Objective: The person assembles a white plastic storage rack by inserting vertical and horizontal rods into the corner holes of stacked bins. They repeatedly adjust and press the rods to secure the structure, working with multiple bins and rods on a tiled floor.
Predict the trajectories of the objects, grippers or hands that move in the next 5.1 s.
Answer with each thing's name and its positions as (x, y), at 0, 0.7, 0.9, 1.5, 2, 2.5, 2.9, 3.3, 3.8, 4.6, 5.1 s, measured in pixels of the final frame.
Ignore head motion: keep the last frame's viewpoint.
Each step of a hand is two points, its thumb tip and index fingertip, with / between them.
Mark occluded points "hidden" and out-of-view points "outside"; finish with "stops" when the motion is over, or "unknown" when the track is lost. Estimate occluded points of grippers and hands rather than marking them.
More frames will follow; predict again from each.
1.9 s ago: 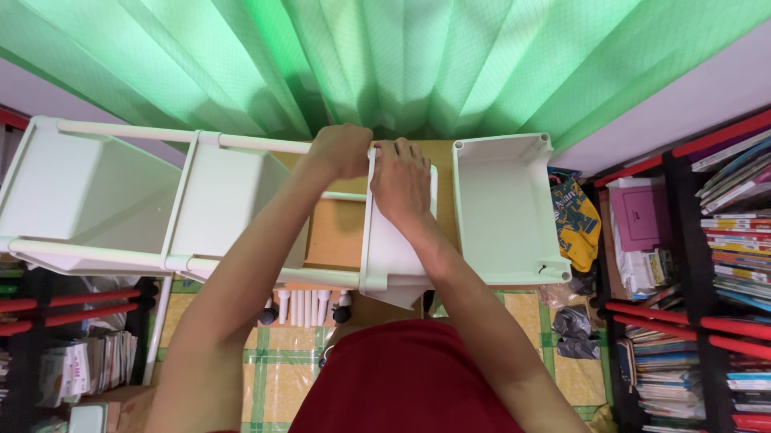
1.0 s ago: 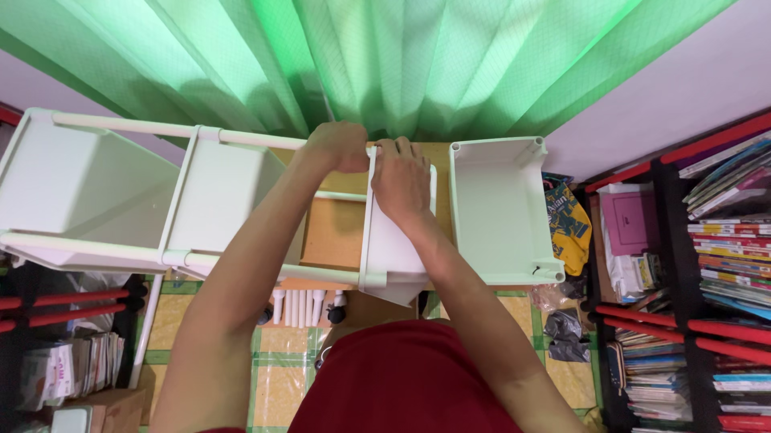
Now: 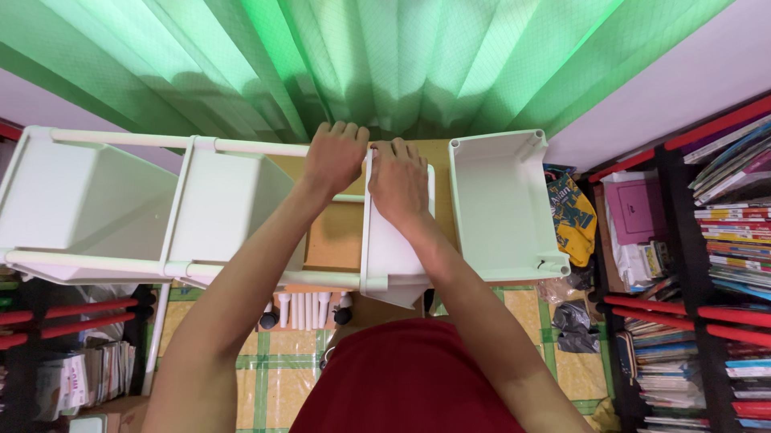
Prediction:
left hand: (354, 154)/(355, 143) (361, 170)/(348, 166) (360, 165)/(361, 152) (362, 169)/(351, 163) (344, 163)/(350, 155) (371, 151)/(364, 145) (361, 169)/(355, 166) (360, 165)/(357, 158) (353, 170)/(352, 164) (360, 164)/(353, 161) (358, 165)/(360, 153)

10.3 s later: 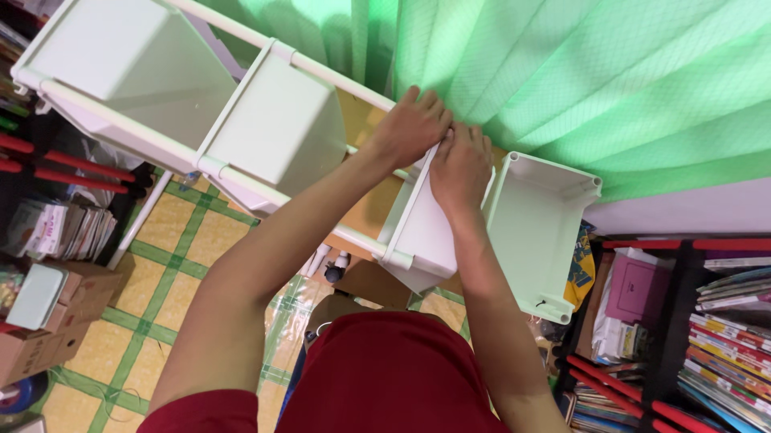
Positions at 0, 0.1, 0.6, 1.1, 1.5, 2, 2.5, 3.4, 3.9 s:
left hand: (433, 130)/(431, 124) (430, 132)/(432, 125) (419, 148)/(411, 136) (402, 134)/(413, 122) (413, 135)/(411, 123) (433, 133)/(428, 128) (426, 139)/(427, 130) (425, 128)/(420, 121) (424, 136)/(418, 132)

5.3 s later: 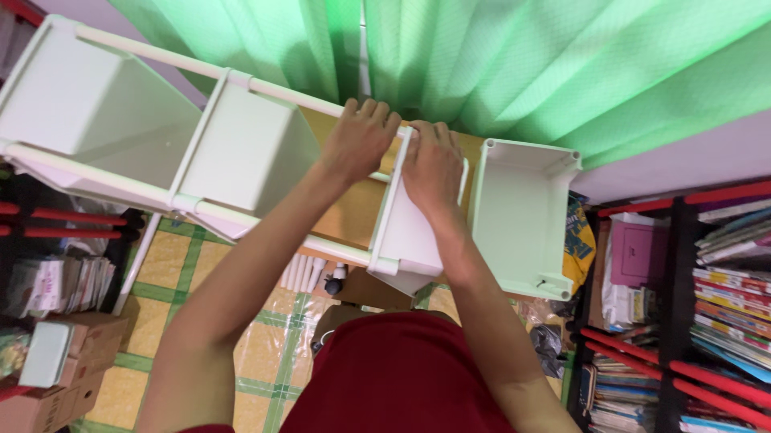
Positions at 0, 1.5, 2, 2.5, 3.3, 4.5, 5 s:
left hand: (373, 140)/(385, 122) (387, 162)/(377, 140) (379, 139)/(383, 129) (392, 142)/(396, 122) (391, 144)/(397, 125) (394, 139)/(392, 134) (391, 140)/(400, 128)

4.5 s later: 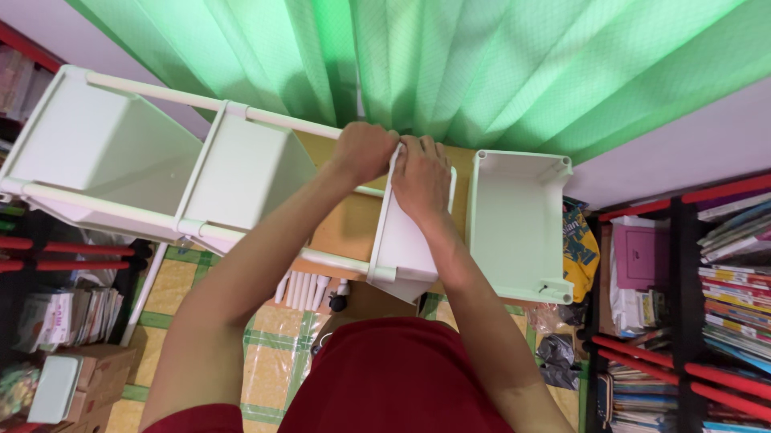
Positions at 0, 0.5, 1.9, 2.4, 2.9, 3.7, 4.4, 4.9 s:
white plastic storage rack with three bins: (251, 179) (255, 180) (257, 182) (254, 179) (253, 179) (247, 186) (252, 195) (259, 202)
left hand: (387, 155)/(384, 150) (384, 156)/(391, 144) (393, 159)/(387, 154) (397, 153)/(391, 149) (392, 156)/(386, 157) (366, 176)/(363, 139) (227, 261)/(173, 247) (294, 286)/(284, 274)
right hand: (402, 150)/(402, 141) (405, 149)/(406, 142) (408, 151)/(408, 140) (407, 150)/(407, 141) (410, 151)/(409, 140) (416, 161)/(421, 144) (424, 299)/(463, 263) (414, 319)/(420, 313)

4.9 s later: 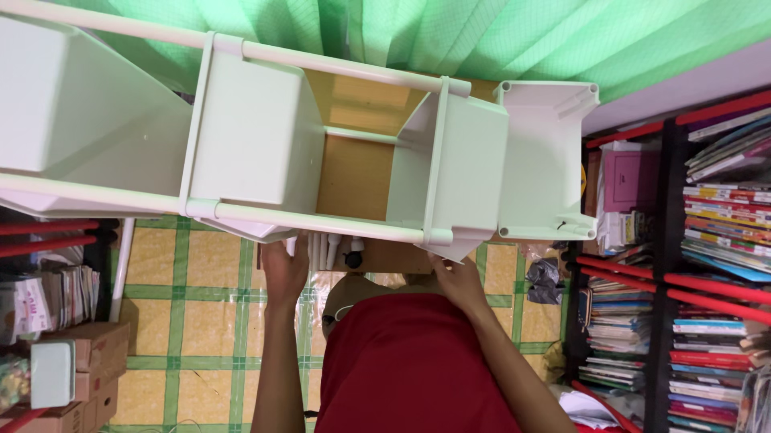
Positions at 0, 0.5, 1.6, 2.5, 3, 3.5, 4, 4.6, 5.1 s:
white plastic storage rack with three bins: (253, 142) (247, 134) (265, 146) (245, 167) (226, 142) (242, 103) (247, 108) stops
left hand: (305, 231)/(292, 220) (283, 209)/(283, 203) (281, 169)/(267, 150) (266, 164)/(228, 182) (355, 66)/(334, 33) (392, 57)/(388, 56) (406, 69)/(399, 74) (413, 64)/(415, 61) (404, 72)/(395, 76)
right hand: (431, 253)/(434, 247) (431, 235)/(446, 229) (439, 196)/(453, 201) (402, 233)/(435, 190) (416, 92)/(444, 60) (417, 58)/(443, 55) (436, 58)/(442, 69) stops

